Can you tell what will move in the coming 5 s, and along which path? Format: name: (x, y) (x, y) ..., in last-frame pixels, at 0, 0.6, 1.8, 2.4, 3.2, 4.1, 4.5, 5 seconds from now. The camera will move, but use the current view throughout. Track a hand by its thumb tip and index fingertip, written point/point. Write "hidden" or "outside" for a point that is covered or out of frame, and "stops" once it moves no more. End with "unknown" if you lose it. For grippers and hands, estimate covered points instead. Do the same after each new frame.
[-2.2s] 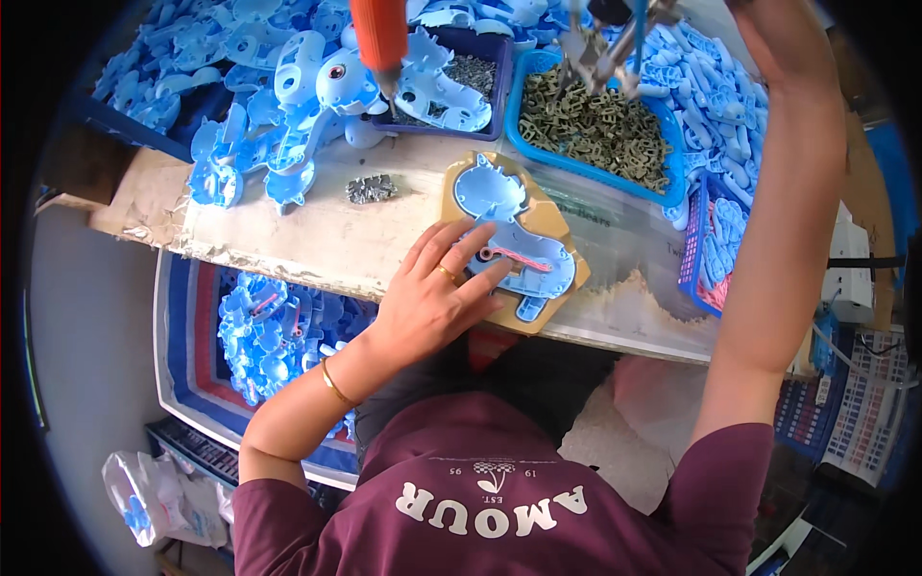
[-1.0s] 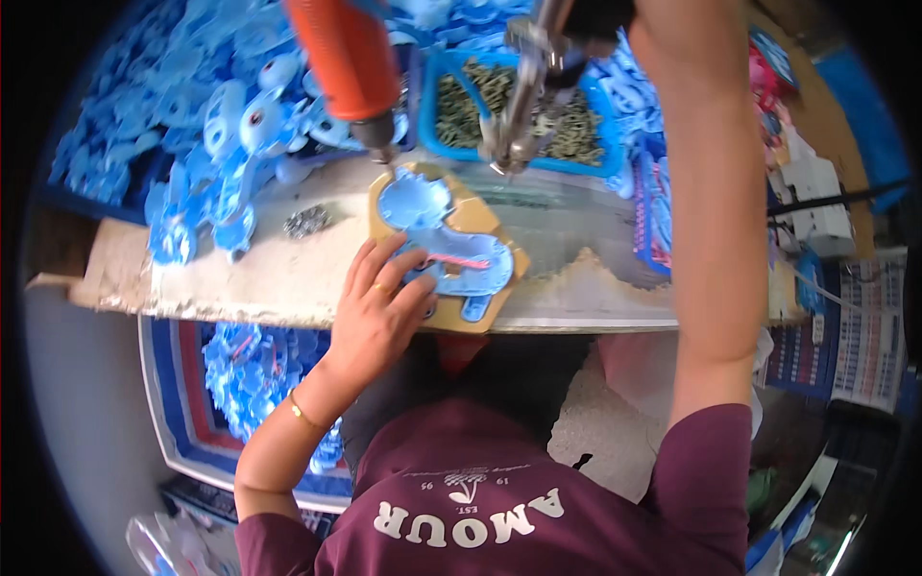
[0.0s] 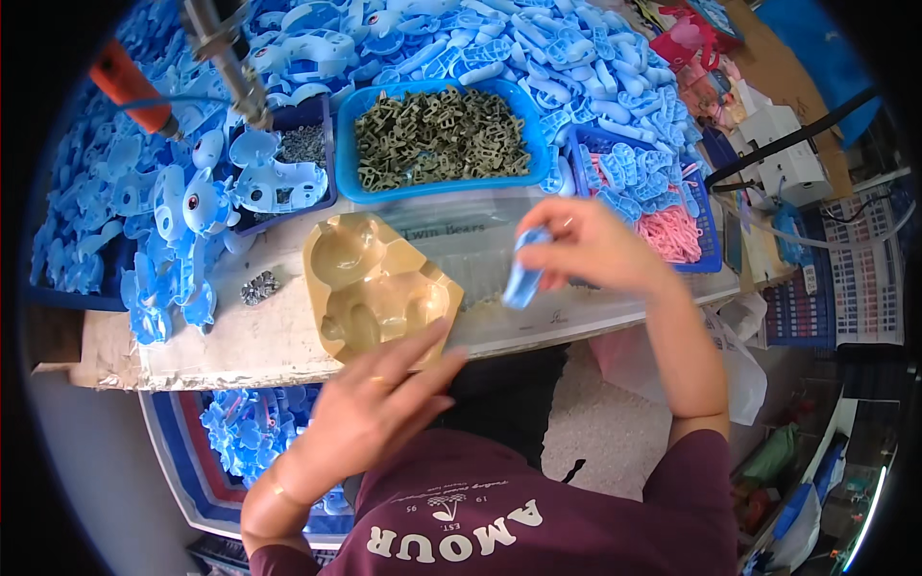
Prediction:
blue toy body shell: hidden hidden hidden (163, 218) (356, 251) (376, 297) (384, 300) (381, 287)
blue toy leg piece: (524, 269) (460, 325) (420, 340) stops
blue toy leg piece: hidden hidden (377, 319) (370, 326) (370, 342) stops
left hand: (440, 402)/(458, 353) (453, 370)/(465, 344) (412, 393)/(416, 376) (150, 264)/(155, 261) (335, 331)/(295, 274) (379, 343)/(362, 265) (405, 331)/(392, 267) (405, 330)/(392, 273)
right hand: (521, 258)/(517, 242) (658, 111)/(662, 102) (378, 308)/(376, 288) (369, 305)/(372, 291) (417, 283)/(386, 252) (435, 331)/(412, 273) (434, 331)/(414, 271) (452, 159)/(455, 144)

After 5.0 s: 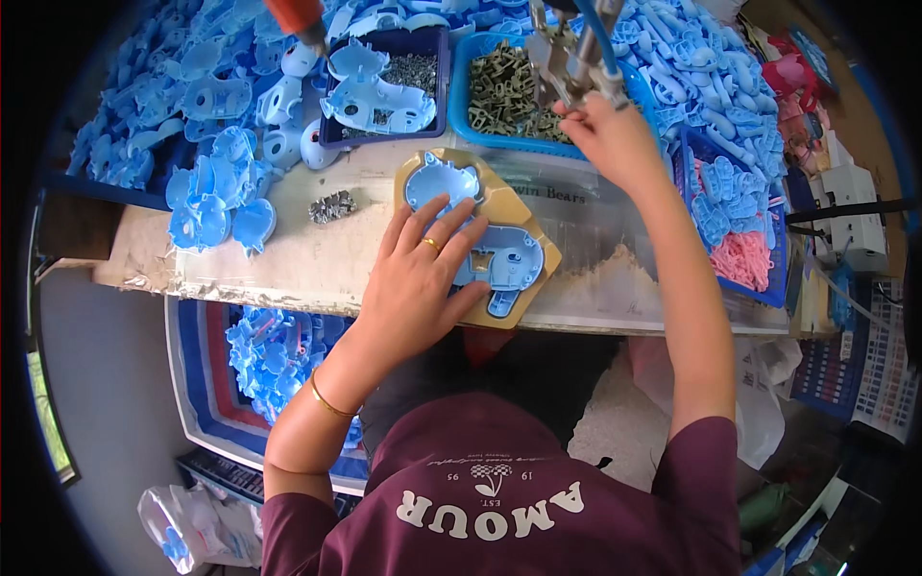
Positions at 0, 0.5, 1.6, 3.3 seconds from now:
small olive plastic part: hidden hidden (522, 243) (469, 250)
left hand: (478, 284)/(479, 222) (476, 284)/(475, 221) (479, 228)/(491, 224) (471, 228)/(481, 239)
right hand: (556, 124)/(561, 110) (531, 118)/(550, 119) (737, 246)/(749, 246) (514, 269)/(507, 252)

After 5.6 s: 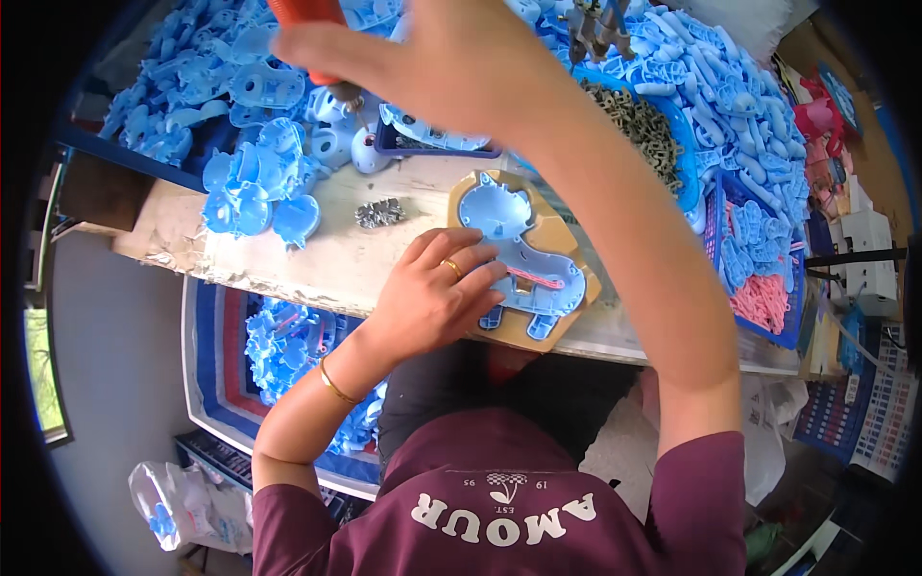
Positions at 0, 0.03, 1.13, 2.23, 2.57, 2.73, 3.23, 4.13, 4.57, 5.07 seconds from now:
orange electric screwdriver: (311, 26) (321, 13) (610, 18) (652, 113) (664, 115) (668, 117) (662, 150) (596, 122) outside outside
metal pneumatic tool with blue hose: (598, 26) (598, 26) (598, 26) (598, 26) (598, 26) (598, 26) (598, 26) (598, 26) (598, 26) (628, 166)
left hand: (493, 294)/(499, 266) (495, 290)/(502, 263) (480, 91)/(478, 90) (560, 275)/(554, 260) (561, 279)/(557, 264) (562, 280)/(559, 267) (544, 311)/(556, 266) (527, 310)/(529, 277) (503, 319)/(520, 286) (513, 314)/(517, 280)
right hand: (303, 19)/outside outside (556, 77)/(557, 25) (555, 174)/(550, 122) (567, 174)/(559, 123) (565, 181)/(559, 127) (581, 209)/(567, 161) (553, 174)/(543, 100) unknown

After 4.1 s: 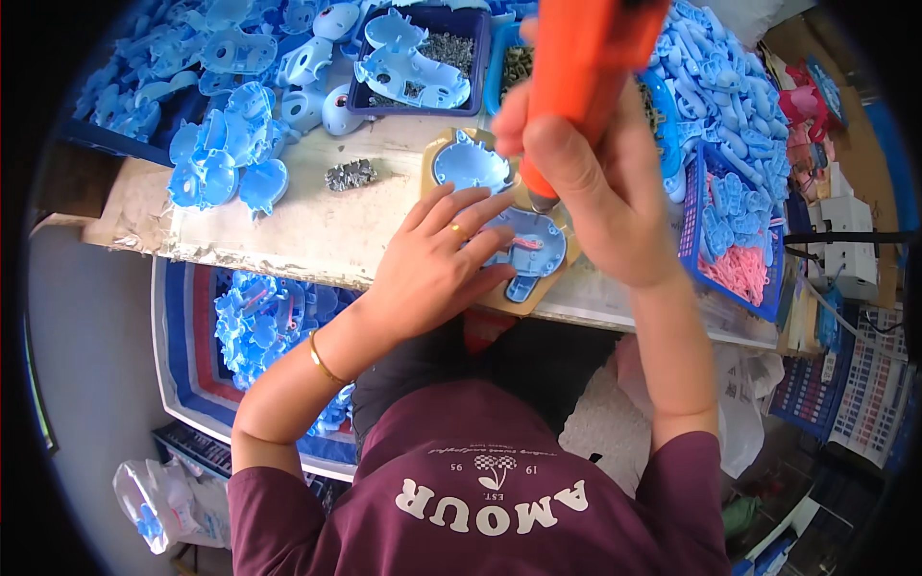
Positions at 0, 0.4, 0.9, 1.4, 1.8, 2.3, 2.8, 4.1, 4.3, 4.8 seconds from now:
blue toy body shell: (513, 230) (513, 230) (513, 230) (513, 230) (513, 230) (513, 230) (513, 230) (377, 287) (216, 357) hidden
pink plastic lever: (521, 242) (521, 242) (521, 242) (521, 242) (521, 242) (521, 242) (521, 242) (391, 301) hidden hidden
orange electric screwdriver: (583, 72) outside stops
metal pneumatic tool with blue hose: hidden (592, 3) (614, 124) (565, 137) (640, 100) (625, 117) (536, 139) outside stops
blue toy leg piece: hidden hidden hidden hidden hidden hidden hidden hidden (676, 129) (626, 195)
left hand: (503, 273)/(506, 238) (478, 284)/(496, 248) (488, 279)/(492, 243) (485, 279)/(498, 237) (471, 269)/(476, 246) (470, 229)/(470, 220) (465, 203)/(471, 197) (319, 359)/(314, 333) (210, 393)/(200, 373) (525, 299)/(560, 250)

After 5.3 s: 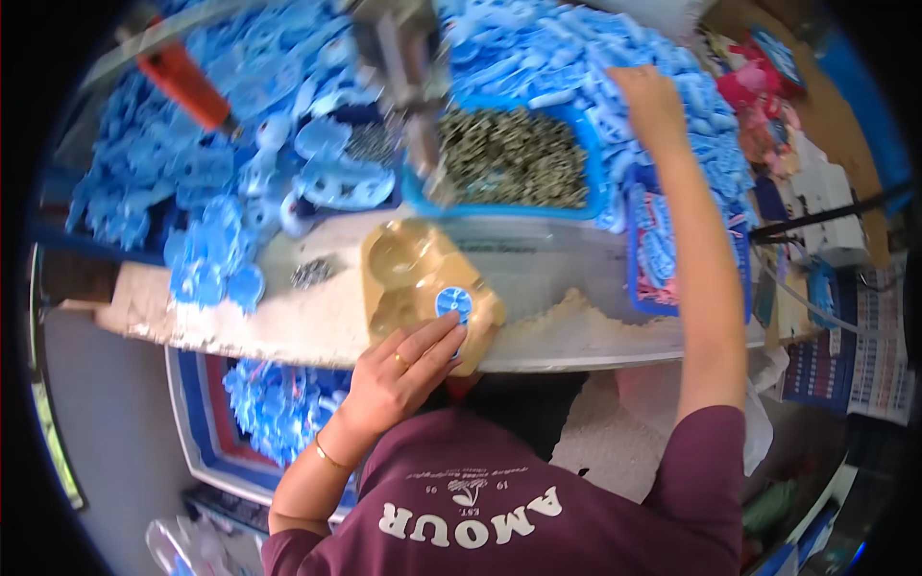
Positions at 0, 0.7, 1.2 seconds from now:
blue toy leg piece: (452, 310) (470, 321) (461, 346)
blue toy leg piece: hidden (436, 301) (413, 329)
left hand: (446, 358)/(460, 328) (465, 368)/(472, 337) (374, 360)/(368, 339)
right hand: (633, 92)/(613, 65) (435, 284)/(443, 263) (414, 313)/(415, 289)

